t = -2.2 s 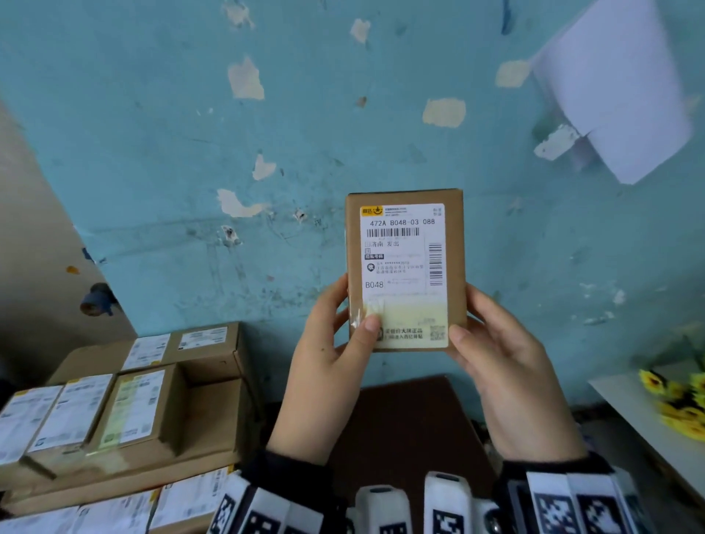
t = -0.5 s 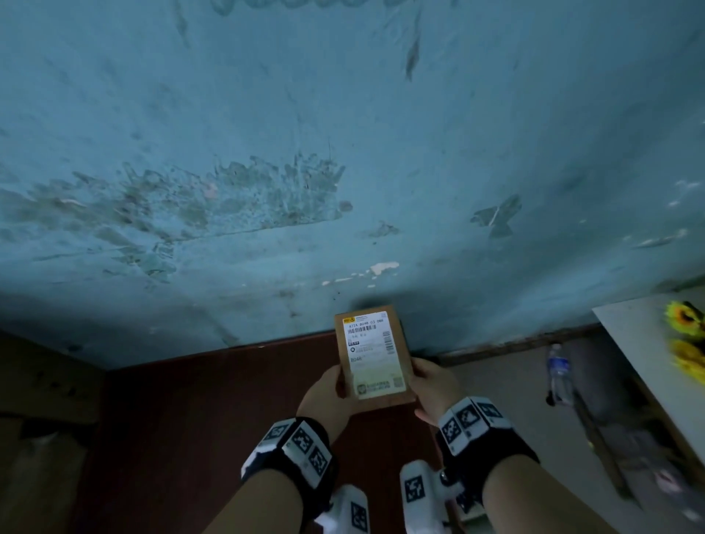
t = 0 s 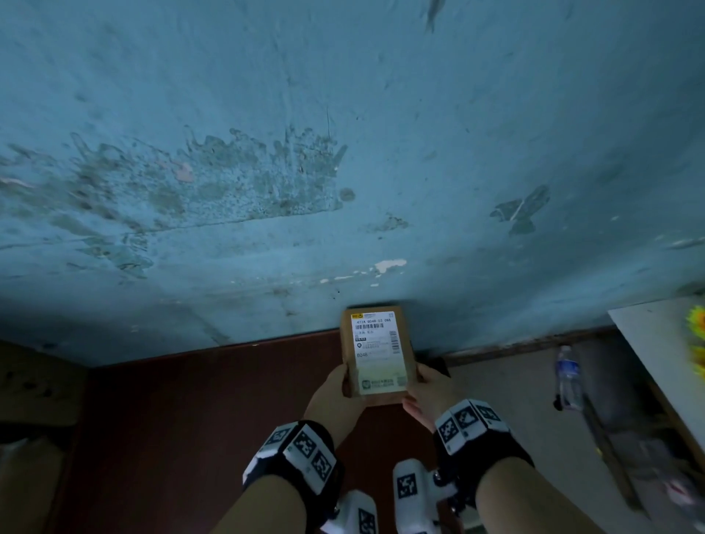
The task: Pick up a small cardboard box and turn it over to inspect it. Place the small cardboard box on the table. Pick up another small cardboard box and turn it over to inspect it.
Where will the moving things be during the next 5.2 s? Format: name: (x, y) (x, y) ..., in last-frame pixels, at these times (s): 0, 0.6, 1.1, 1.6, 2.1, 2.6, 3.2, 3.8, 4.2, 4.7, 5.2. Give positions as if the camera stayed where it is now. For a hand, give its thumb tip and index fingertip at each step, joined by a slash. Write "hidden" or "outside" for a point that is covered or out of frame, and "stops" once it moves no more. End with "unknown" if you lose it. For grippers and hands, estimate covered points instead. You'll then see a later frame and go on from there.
left hand: (364, 393)/(358, 366) (341, 406)/(335, 374) (170, 370)/(180, 293) unknown
right hand: (407, 388)/(399, 373) (405, 395)/(428, 366) (327, 357)/(358, 296) unknown

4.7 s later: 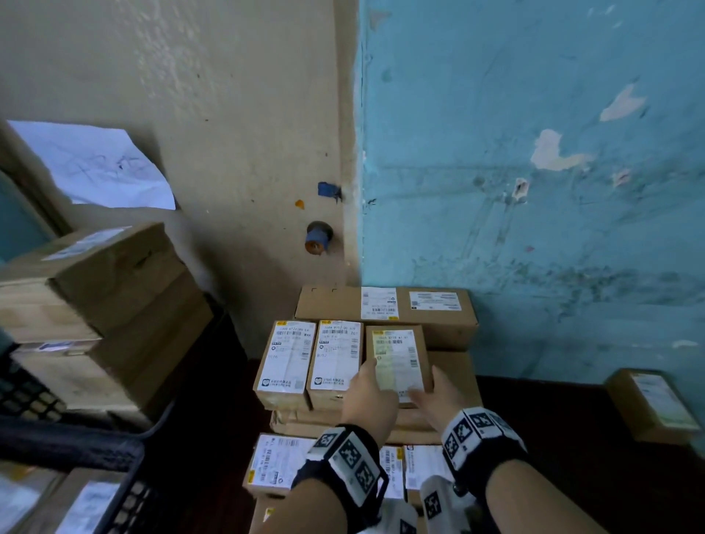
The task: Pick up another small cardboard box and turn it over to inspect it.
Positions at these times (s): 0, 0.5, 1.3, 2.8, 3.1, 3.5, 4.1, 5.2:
small labeled cardboard box with yellowish tape: (398, 363) (413, 361) (483, 165) (472, 53) (471, 66) (455, 82) (453, 83) (437, 124)
left hand: (383, 397)/(387, 365) (395, 378)/(393, 350) (447, 214)/(407, 107) unknown
right hand: (409, 391)/(417, 376) (424, 392)/(425, 376) (520, 249)/(546, 182) (566, 130)/outside (586, 146)/outside unknown

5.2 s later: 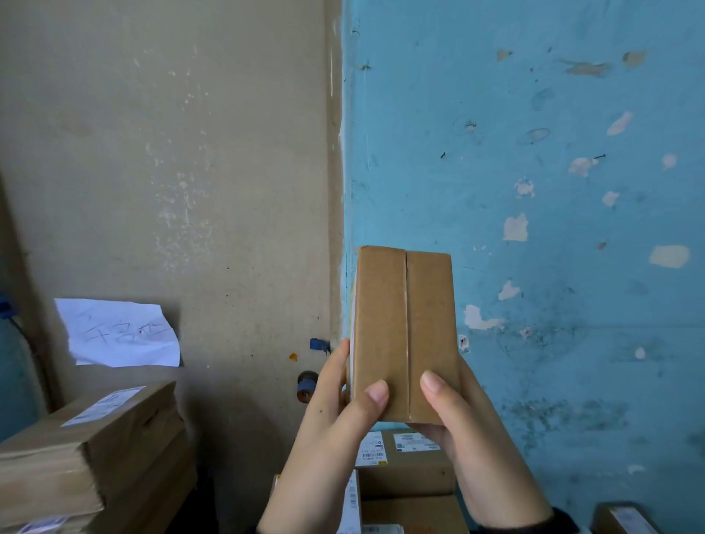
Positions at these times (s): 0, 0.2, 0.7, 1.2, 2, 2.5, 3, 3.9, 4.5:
small labeled cardboard box with yellowish tape: (404, 334) (402, 330) (386, 317) (385, 324) (394, 336) (375, 330) (370, 339) (394, 348) (389, 348)
left hand: (395, 398)/(373, 333) (388, 390)/(376, 328) (319, 359)/(316, 318) (361, 376)/(336, 327) (367, 399)/(347, 347) (338, 372)/(333, 348) (371, 369)/(329, 329) (374, 395)/(363, 344) (316, 363)/(354, 340)
right hand: (425, 393)/(412, 341) (444, 387)/(419, 327) (428, 361)/(449, 325) (413, 368)/(431, 340) (423, 387)/(424, 327) (442, 385)/(429, 324) (411, 383)/(426, 334) (420, 401)/(406, 342) (448, 370)/(407, 346)

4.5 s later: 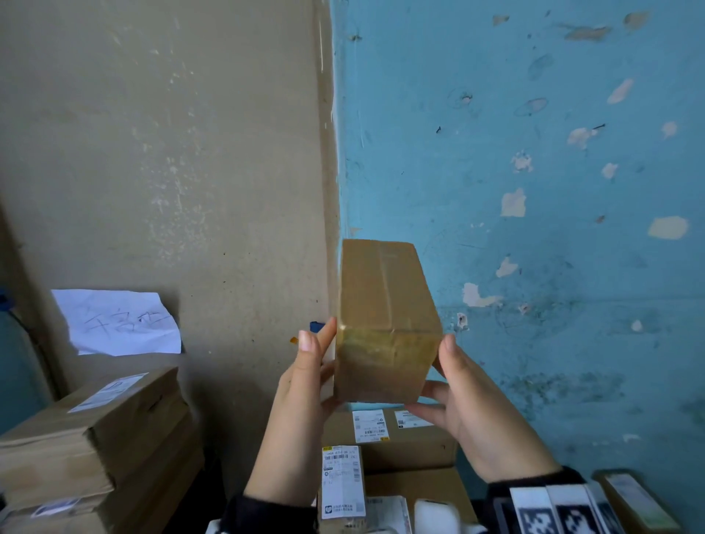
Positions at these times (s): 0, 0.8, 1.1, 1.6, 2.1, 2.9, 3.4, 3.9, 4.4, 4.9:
small labeled cardboard box with yellowish tape: (386, 322) (391, 330) (389, 321) (368, 305) (381, 317) (383, 313) (371, 340) (376, 343) (386, 311) (381, 321)
left hand: (312, 336)/(351, 316) (374, 371)/(355, 324) (367, 365)/(346, 314) (372, 365)/(348, 320) (360, 368)/(340, 313) (374, 370)/(346, 304) (361, 377)/(336, 309) (360, 380)/(333, 310) (364, 393)/(339, 315) (354, 377)/(310, 321)
right hand: (445, 339)/(404, 321) (407, 386)/(398, 339) (397, 368)/(396, 338) (399, 371)/(405, 315) (410, 367)/(408, 314) (451, 344)/(403, 338) (391, 387)/(392, 322) (394, 390)/(394, 330) (453, 332)/(406, 331) (423, 361)/(410, 308)

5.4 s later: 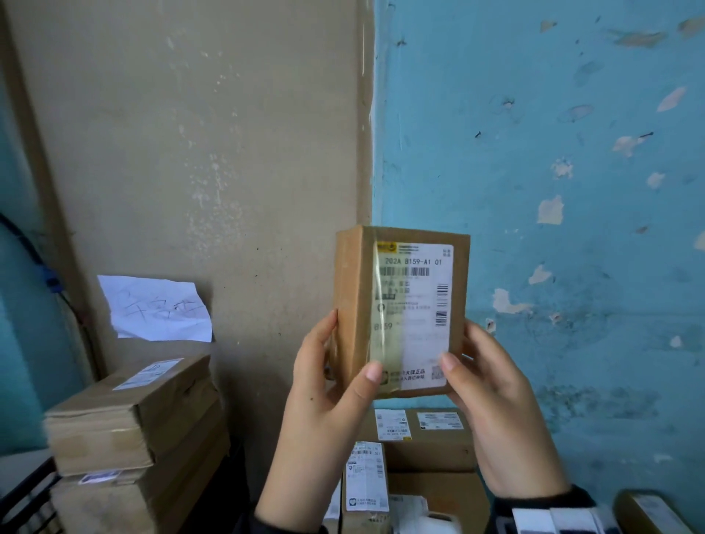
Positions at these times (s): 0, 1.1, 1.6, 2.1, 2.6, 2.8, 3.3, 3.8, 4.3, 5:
small labeled cardboard box with yellowish tape: (402, 312) (388, 416) outside outside outside outside outside outside (655, 461) outside
left hand: (385, 378)/(350, 313) outside/(310, 447) unknown
right hand: (435, 354)/(436, 317) outside/(449, 475) unknown

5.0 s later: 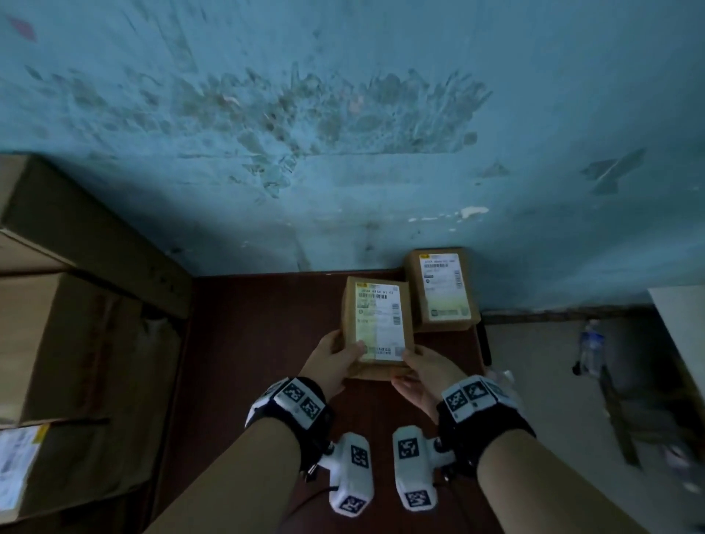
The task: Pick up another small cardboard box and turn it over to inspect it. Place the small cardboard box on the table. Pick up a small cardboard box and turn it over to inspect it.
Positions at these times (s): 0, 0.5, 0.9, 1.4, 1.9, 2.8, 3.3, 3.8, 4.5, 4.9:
small labeled cardboard box with yellowish tape: (378, 325) (385, 333) (383, 312) (384, 290) (374, 296) stops
left hand: (364, 341)/(344, 330) (364, 353)/(351, 337) (363, 341)/(351, 329) (382, 325)/(369, 302) (342, 328)/(333, 288) unknown
right hand: (397, 353)/(394, 350) (403, 362)/(402, 363) (406, 349)/(404, 351) (393, 337)/(389, 327) (398, 315)/(395, 304) unknown

